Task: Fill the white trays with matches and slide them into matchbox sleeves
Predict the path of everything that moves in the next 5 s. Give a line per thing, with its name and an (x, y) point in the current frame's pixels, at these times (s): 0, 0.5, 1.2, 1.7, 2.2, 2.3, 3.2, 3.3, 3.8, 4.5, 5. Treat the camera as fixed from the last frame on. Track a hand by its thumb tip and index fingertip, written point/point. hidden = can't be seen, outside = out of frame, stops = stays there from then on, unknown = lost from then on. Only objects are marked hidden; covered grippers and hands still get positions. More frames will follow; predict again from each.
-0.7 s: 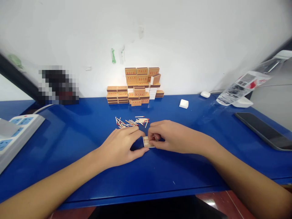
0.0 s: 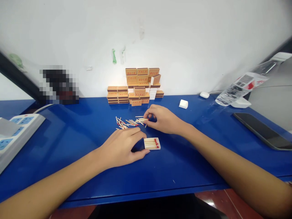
white matchbox tray: (152, 144) (152, 143) (147, 138) (146, 141) (155, 150) (154, 148) (151, 143) (151, 142) (149, 139) (152, 144) (146, 139)
bunch of red-tipped matches: (142, 121) (143, 123) (148, 137) (146, 140) hidden hidden hidden hidden hidden hidden hidden
red-tipped match: hidden hidden hidden hidden (153, 129) (153, 129) (153, 130) (153, 130) (144, 135) hidden hidden
bunch of red-tipped matches: hidden hidden (145, 122) (145, 122) (144, 123) (144, 122) (147, 121) (147, 121) (147, 121) (148, 123) (144, 136)
left hand: (146, 149)/(145, 141) (147, 149)/(145, 139) (144, 143)/(141, 136) (145, 147)/(141, 140) (148, 156)/(147, 146) (148, 154)/(146, 145) (146, 149)/(144, 139) (145, 149)/(144, 139) (145, 144)/(141, 139) (146, 149)/(144, 140) (144, 144)/(139, 139)
right hand: (146, 121)/(146, 121) (148, 122)/(147, 123) (154, 137)/(154, 138) (152, 144)/(154, 146) (147, 123)/(147, 123) (147, 122)/(148, 123) (157, 129)/(154, 130) (156, 128)/(156, 130) (150, 132)/(152, 136) (151, 123)/(152, 124) (148, 140)/(151, 141)

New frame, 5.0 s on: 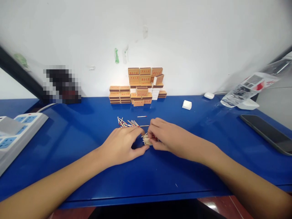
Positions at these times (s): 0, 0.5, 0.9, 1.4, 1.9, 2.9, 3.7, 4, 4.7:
white matchbox tray: (148, 141) (152, 140) (151, 141) (150, 142) (150, 142) (149, 142) (150, 141) (150, 141) (158, 129)
orange matchbox sleeve: (162, 92) (162, 92) (162, 92) (162, 92) (162, 92) (161, 92) (142, 126) (145, 125) (144, 129)
left hand: (146, 145)/(141, 140) (143, 141)/(142, 140) (144, 140)/(143, 142) (149, 147)/(147, 146) (152, 152)/(146, 137) (147, 148)/(145, 138) (145, 133)/(144, 119) (143, 133)/(142, 124) (141, 137)/(139, 127)
right hand: (150, 141)/(153, 142) (158, 135)/(158, 136) (155, 138)/(151, 139) (154, 140)/(154, 141) (183, 102)/(184, 101) (162, 98)/(164, 94) (153, 134)/(150, 119) (153, 136)/(153, 123) (162, 136)/(160, 129)

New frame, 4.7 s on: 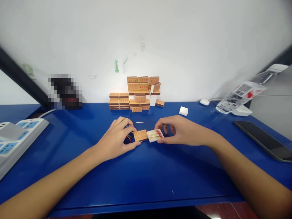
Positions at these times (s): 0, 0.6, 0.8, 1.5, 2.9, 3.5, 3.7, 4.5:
white matchbox tray: (155, 135) (155, 126) (155, 126) (155, 120) hidden hidden hidden hidden
orange matchbox sleeve: (141, 136) (141, 127) (141, 128) (141, 124) (120, 100) (118, 96) (117, 96) (114, 95)
left hand: (140, 143)/(137, 133) (138, 134)/(138, 124) (138, 134)/(139, 123) (137, 131)/(137, 119) (120, 108)/(120, 102) (120, 100)/(123, 97) (121, 102)/(123, 98) (129, 122)/(130, 118)
right hand: (159, 143)/(157, 135) (161, 132)/(155, 123) (160, 132)/(154, 123) (156, 125)/(154, 116) (152, 127)/(147, 114) (161, 118)/(157, 117) (163, 114)/(160, 114) (163, 111)/(166, 108)

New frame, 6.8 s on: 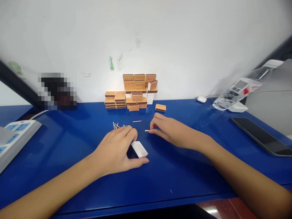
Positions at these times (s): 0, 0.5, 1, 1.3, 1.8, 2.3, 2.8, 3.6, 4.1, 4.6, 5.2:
white matchbox tray: (139, 149) (136, 151) (134, 153) (138, 152) (147, 156) (146, 154) (140, 147) (144, 147) (147, 149) (144, 144) (156, 168)
pair of red-tipped matches: (148, 131) (141, 141) (134, 151) (137, 150) (144, 155) (144, 153) hidden hidden hidden hidden hidden
bunch of red-tipped matches: (127, 127) (127, 127) (127, 127) (127, 127) (127, 129) (134, 128) (139, 146) (143, 148) (147, 151) hidden hidden
red-tipped match: (137, 121) (137, 121) (137, 121) (137, 121) (137, 121) (137, 121) (137, 121) (137, 121) (137, 121) (145, 141) hidden
left hand: (147, 162)/(134, 145) (141, 159)/(133, 148) (137, 156)/(133, 150) (138, 161)/(128, 153) (143, 166)/(136, 157) (142, 163)/(136, 155) (140, 153)/(133, 149) (139, 153)/(136, 147) (141, 157)/(137, 149) (140, 150)/(134, 144) (149, 179)/(142, 166)
right hand: (150, 131)/(152, 132) (141, 146)/(145, 146) (140, 147)/(138, 147) (140, 136)/(142, 137) (127, 127)/(133, 128) (135, 129)/(139, 130) (137, 146)/(142, 146) (142, 149)/(145, 151) (142, 129)/(142, 130) (144, 137)/(145, 139) (131, 131)/(131, 133)

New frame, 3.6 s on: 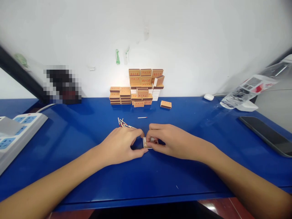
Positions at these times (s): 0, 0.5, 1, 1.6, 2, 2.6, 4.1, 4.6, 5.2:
white matchbox tray: (150, 143) (152, 145) (150, 140) (162, 164) (153, 144) (165, 172) (151, 143) (153, 142) (150, 143)
red-tipped match: (142, 117) (142, 117) (150, 137) hidden hidden hidden hidden hidden hidden
bunch of red-tipped matches: (124, 124) (124, 124) (124, 124) (124, 124) (124, 124) (124, 128) (148, 138) (153, 142) (151, 143)
left hand: (145, 149)/(141, 143) (146, 152)/(143, 144) (145, 145)/(139, 140) (155, 174)/(147, 161) (147, 150)/(140, 144) (157, 185)/(149, 169) (149, 149)/(143, 139) (144, 140)/(143, 142) (144, 138)/(141, 140)
right hand: (148, 144)/(151, 147) (147, 125)/(148, 125) (150, 132)/(151, 134) (136, 127)/(136, 128) (154, 140)/(157, 141) (127, 132)/(132, 129) (153, 143)/(156, 141) (160, 151)/(158, 140) (156, 151)/(157, 142)

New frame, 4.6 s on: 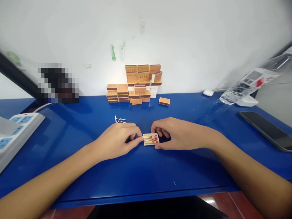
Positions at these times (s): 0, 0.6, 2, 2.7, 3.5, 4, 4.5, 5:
white matchbox tray: (151, 139) (148, 140) (146, 143) (146, 143) (149, 145) (149, 145) (149, 142) (150, 139)
red-tipped match: hidden hidden (123, 122) (154, 125) (148, 143) hidden hidden hidden
few red-tipped matches: (119, 119) (119, 119) (119, 119) (119, 119) (119, 119) (119, 119) (117, 123) (127, 125)
left hand: (141, 138)/(141, 140) (141, 136)/(139, 137) (112, 111)/(108, 114) (138, 152)/(134, 145) (142, 157)/(130, 148) (111, 121)/(120, 118) (115, 122)/(118, 122) (124, 126)/(122, 129)
right hand: (158, 148)/(156, 137) (154, 149)/(154, 140) (126, 124)/(128, 122) (154, 128)/(161, 132) (154, 143)/(158, 146) (152, 154)/(145, 140) (151, 150)/(147, 143) (151, 147)/(148, 139)

